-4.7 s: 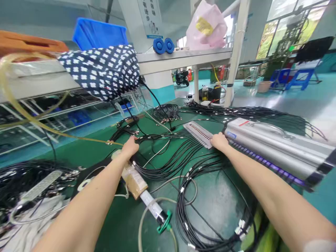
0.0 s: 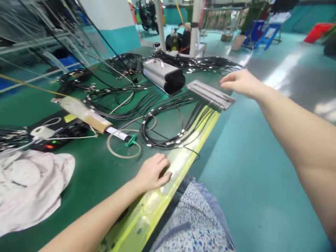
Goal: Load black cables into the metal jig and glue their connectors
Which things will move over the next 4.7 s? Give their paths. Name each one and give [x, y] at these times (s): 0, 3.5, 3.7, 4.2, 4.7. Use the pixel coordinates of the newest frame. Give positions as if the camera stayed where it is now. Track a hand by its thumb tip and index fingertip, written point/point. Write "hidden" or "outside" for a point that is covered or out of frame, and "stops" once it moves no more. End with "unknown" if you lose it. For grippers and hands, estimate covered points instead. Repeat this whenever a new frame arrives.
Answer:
grooved metal jig: [211, 95] [233, 170] [151, 223] outside [107, 214]
slotted metal cover plate: [212, 92] [236, 163] [151, 227] outside [106, 213]
coiled black cable bundle with white labels: [168, 122] outside hidden outside outside
right hand: [222, 85]/[222, 84] [261, 228]/[240, 207] outside outside outside/[122, 230]

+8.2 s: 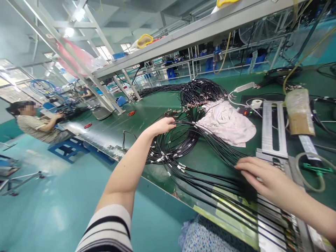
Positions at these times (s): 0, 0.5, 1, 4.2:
coiled black cable bundle with white labels: [192, 157] [194, 158] [192, 159] [180, 154]
left hand: [177, 127]/[175, 127] [176, 125]/[174, 126] [174, 127]/[173, 127] outside
right hand: [244, 173]/[235, 170] [229, 143]/[226, 145] [227, 142]/[226, 142] [154, 164]/[148, 152]

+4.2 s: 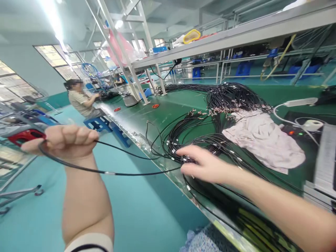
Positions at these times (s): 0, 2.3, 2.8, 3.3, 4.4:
coiled black cable bundle with white labels: [210, 161] hidden outside [239, 190] [235, 177]

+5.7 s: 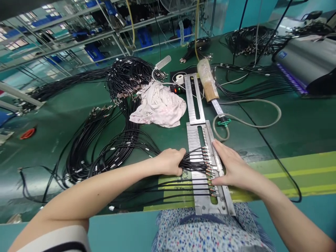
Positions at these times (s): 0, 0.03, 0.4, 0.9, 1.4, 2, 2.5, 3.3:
coiled black cable bundle with white labels: [134, 167] [135, 167] [129, 167] [128, 169] [126, 165] [127, 173] [125, 172] [113, 175]
left hand: [180, 169]/[182, 160] [180, 170]/[182, 161] [188, 165]/[183, 162] [194, 163]/[182, 161] [187, 151]/[176, 154] [181, 193]/[181, 184] [184, 193]/[180, 189] [173, 182]/[171, 180]
right hand: [212, 180]/[213, 140] [212, 180]/[213, 140] [211, 181]/[211, 142] [211, 181]/[212, 141] [211, 182]/[213, 142] [223, 208]/[215, 157] [220, 206]/[214, 157] [216, 201]/[202, 149]

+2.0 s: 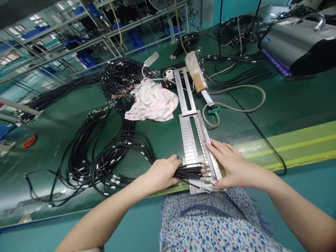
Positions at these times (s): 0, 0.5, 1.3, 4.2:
coiled black cable bundle with white labels: [125, 165] [124, 162] [118, 164] [89, 156]
left hand: [178, 178]/[177, 171] [179, 176]/[175, 174] [168, 168]/[167, 166] [160, 152]/[164, 148]
right hand: [216, 186]/[206, 142] [213, 185]/[206, 143] [202, 173]/[188, 131] [119, 136]/[111, 139]

